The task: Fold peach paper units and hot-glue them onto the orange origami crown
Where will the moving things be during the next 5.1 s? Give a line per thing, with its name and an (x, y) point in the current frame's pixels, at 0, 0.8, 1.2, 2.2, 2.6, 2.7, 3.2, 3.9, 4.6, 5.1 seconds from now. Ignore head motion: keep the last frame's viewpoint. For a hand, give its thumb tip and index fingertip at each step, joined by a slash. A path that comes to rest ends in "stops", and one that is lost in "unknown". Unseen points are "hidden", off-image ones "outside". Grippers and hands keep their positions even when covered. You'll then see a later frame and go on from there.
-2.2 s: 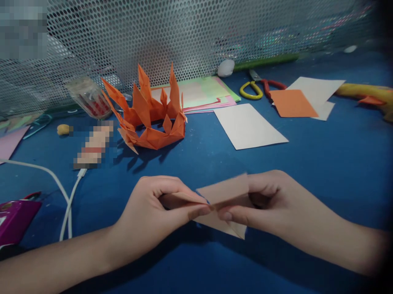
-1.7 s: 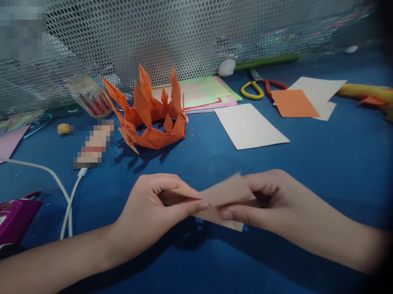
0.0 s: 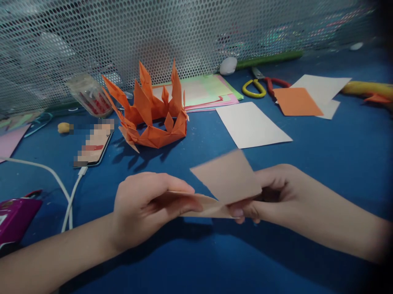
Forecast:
peach paper square for folding: (196, 205) (203, 225) (204, 227) (204, 227) (204, 227) (204, 227) (201, 223) (189, 206) (208, 201) (208, 199)
peach paper strip: (228, 179) (231, 239) (240, 243) (253, 235) (261, 236) (264, 236) (281, 87) (309, 102) stops
left hand: (201, 202)/(194, 201) (222, 277)/(202, 233) (204, 218)/(203, 227) (202, 219)/(208, 220) (205, 218)/(206, 222) (205, 217)/(206, 222) (208, 263)/(212, 215) (178, 193)/(190, 160) (184, 198)/(207, 201) (213, 264)/(215, 216)
right hand: (224, 211)/(234, 223) (228, 192)/(217, 209) (228, 187)/(223, 205) (244, 183)/(221, 196) (247, 179)/(223, 193) (248, 179)/(224, 194) (285, 94)/(291, 113) (240, 181)/(220, 176) (236, 205)/(232, 218) (241, 197)/(228, 212)

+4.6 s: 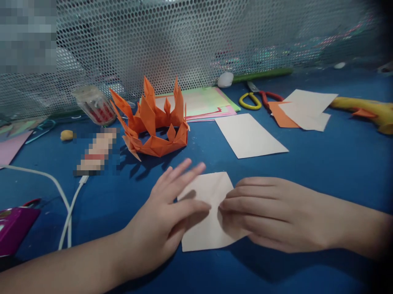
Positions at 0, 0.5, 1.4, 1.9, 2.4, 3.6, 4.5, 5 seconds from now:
peach paper square for folding: (212, 212) (212, 210) (207, 196) (207, 195) (208, 195) (210, 194) (210, 196) (210, 191)
left hand: (187, 208)/(210, 211) (219, 278)/(218, 227) (191, 216)/(201, 210) (192, 221)/(202, 208) (190, 223)/(203, 209) (190, 212)/(187, 222) (182, 199)/(193, 199) (174, 196)/(193, 198)
right hand: (239, 216)/(236, 230) (244, 208)/(232, 223) (231, 192)/(213, 203) (229, 191)/(218, 201) (233, 188)/(220, 201) (253, 199)/(244, 212) (235, 185)/(230, 191) (249, 189)/(240, 197)

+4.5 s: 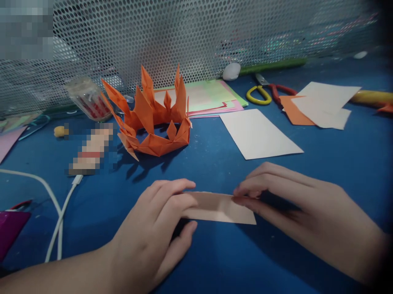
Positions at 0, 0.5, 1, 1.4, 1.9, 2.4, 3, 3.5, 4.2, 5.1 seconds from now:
peach paper square for folding: (216, 207) (217, 203) (216, 201) (213, 194) (212, 190) (212, 190) (214, 194) (215, 195) (216, 202) (215, 206)
left hand: (184, 211)/(197, 211) (174, 206)/(197, 211) (182, 204)/(190, 214) (177, 197)/(190, 199) (187, 222)/(202, 213) (181, 223)/(204, 215) (185, 233)/(198, 225) (176, 225)/(189, 220) (201, 240)/(205, 219) (210, 251)/(216, 223)
right hand: (246, 194)/(240, 202) (266, 202)/(254, 212) (248, 208)/(228, 216) (245, 208)/(220, 209) (241, 205)/(217, 205) (243, 203)/(221, 205) (252, 231)/(234, 233) (269, 185)/(250, 198) (250, 196)/(226, 202) (227, 203)/(229, 216)

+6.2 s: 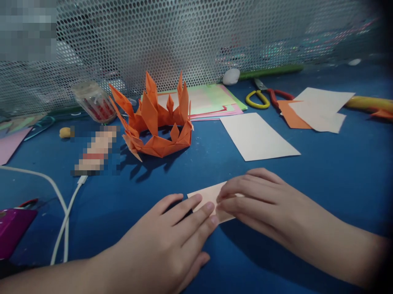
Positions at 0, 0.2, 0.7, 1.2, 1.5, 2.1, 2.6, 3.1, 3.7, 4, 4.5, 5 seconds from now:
peach paper square for folding: (214, 202) (213, 200) (215, 204) (220, 203) (221, 201) (211, 215) (212, 217) (209, 202) stops
left hand: (212, 248)/(219, 219) (210, 249)/(219, 221) (211, 241)/(209, 227) (205, 241)/(206, 227) (205, 234)/(207, 226) (220, 253)/(212, 223) (209, 235)/(206, 233) (201, 222)/(194, 204) (203, 215)/(207, 222) (210, 233)/(207, 221) (210, 236)/(208, 221) (210, 236)/(207, 224)
right hand: (233, 204)/(222, 216) (226, 206)/(222, 213) (229, 202)/(222, 215) (239, 197)/(232, 207) (250, 183)/(235, 188) (234, 253)/(218, 218) (238, 217)/(223, 229) (235, 204)/(225, 220) (231, 203)/(212, 212) (232, 203)/(213, 212) (232, 202)/(214, 214) (232, 203)/(215, 214)

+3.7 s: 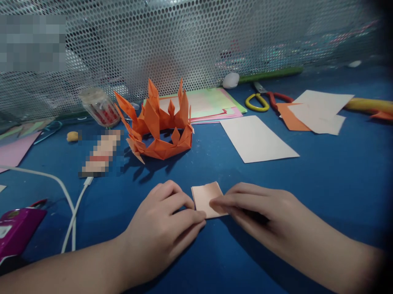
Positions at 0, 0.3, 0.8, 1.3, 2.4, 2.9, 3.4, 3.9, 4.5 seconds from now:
peach paper square for folding: (208, 201) (208, 201) (208, 199) (207, 200) (209, 200) (208, 201) (213, 205) (213, 209) (210, 201)
left hand: (202, 214)/(207, 220) (209, 230)/(207, 220) (208, 233)/(208, 220) (209, 233)/(207, 223) (198, 230)/(208, 224) (189, 216)/(194, 224) (190, 212)/(204, 213) (202, 225)/(206, 226) (197, 214)/(200, 224)
right hand: (229, 202)/(211, 212) (231, 203)/(212, 211) (231, 201)/(213, 213) (230, 203)/(215, 214) (232, 202)/(218, 214) (223, 208)/(217, 216) (234, 208)/(228, 217) (235, 228)/(226, 236) (228, 214)/(228, 222)

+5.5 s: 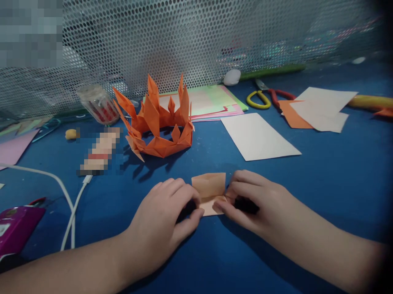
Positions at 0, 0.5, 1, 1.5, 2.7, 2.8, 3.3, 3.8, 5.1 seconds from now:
peach paper square for folding: (209, 194) (208, 191) (208, 189) (209, 192) (213, 190) (211, 184) (210, 174) (224, 191) (221, 202)
left hand: (197, 204)/(197, 213) (201, 221)/(210, 213) (196, 228)/(209, 212) (179, 221)/(201, 214) (195, 227)/(204, 179) (198, 233)/(204, 179) (220, 261)/(216, 204) (222, 261)/(217, 205) (224, 266)/(226, 213)
right hand: (219, 195)/(237, 213) (220, 195)/(229, 205) (238, 214)/(218, 216) (253, 221)/(220, 208) (230, 201)/(213, 185) (232, 193)/(213, 187) (239, 189)/(234, 189) (247, 190)/(244, 201) (247, 195)/(230, 189)

